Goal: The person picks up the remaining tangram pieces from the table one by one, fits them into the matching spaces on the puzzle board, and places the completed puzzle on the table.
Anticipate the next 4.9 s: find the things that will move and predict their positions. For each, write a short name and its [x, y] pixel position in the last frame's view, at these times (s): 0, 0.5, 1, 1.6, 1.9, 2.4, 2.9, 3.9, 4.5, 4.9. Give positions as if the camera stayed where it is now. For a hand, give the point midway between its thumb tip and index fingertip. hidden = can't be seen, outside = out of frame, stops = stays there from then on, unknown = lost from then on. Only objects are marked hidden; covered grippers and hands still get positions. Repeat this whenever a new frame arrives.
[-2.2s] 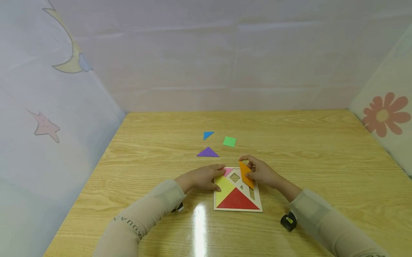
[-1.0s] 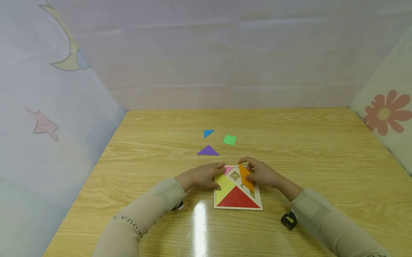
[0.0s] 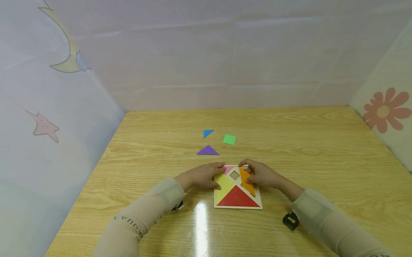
orange parallelogram tangram piece: [247, 182] [248, 183] [250, 186] [252, 189] stops
right hand: [247, 175] [248, 177] [250, 180] [252, 183] [252, 183] [252, 185] [252, 185] [254, 185] [257, 185] [254, 174]

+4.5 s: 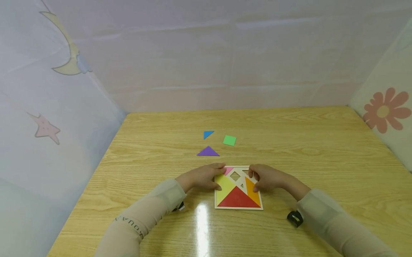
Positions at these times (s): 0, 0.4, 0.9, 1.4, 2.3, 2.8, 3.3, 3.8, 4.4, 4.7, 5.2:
right hand: [257, 185] [254, 175] [253, 164] [249, 159] [243, 152] [242, 150] [241, 146] [241, 144] stops

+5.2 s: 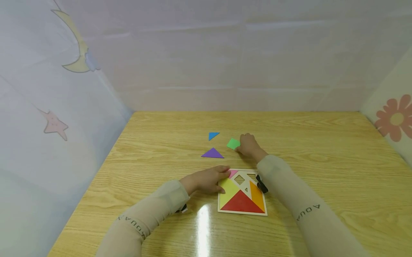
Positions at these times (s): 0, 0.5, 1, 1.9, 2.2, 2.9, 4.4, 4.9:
green square tangram piece: [234, 144] [233, 146] [233, 146] [233, 146] [233, 145] [236, 145] [237, 153] [238, 155]

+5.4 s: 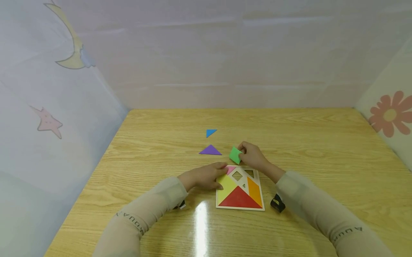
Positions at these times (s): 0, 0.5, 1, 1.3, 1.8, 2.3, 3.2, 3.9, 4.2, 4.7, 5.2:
green square tangram piece: [236, 156] [235, 159] [235, 162] [236, 163] [236, 167] [236, 170] [235, 174] stops
right hand: [243, 154] [243, 158] [243, 161] [243, 163] [244, 166] [244, 169] [243, 173] [243, 172] [242, 171] [242, 173] [244, 175]

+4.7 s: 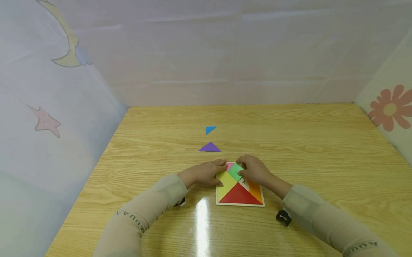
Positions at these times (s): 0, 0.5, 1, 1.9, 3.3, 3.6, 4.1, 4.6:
right hand: [242, 170] [244, 172] [244, 172] [246, 183] [258, 194] [260, 197] stops

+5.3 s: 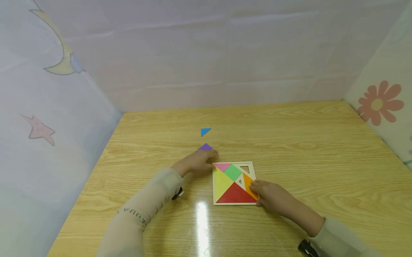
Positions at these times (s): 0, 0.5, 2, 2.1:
left hand: [221, 163] [219, 156] [212, 139] [212, 139]

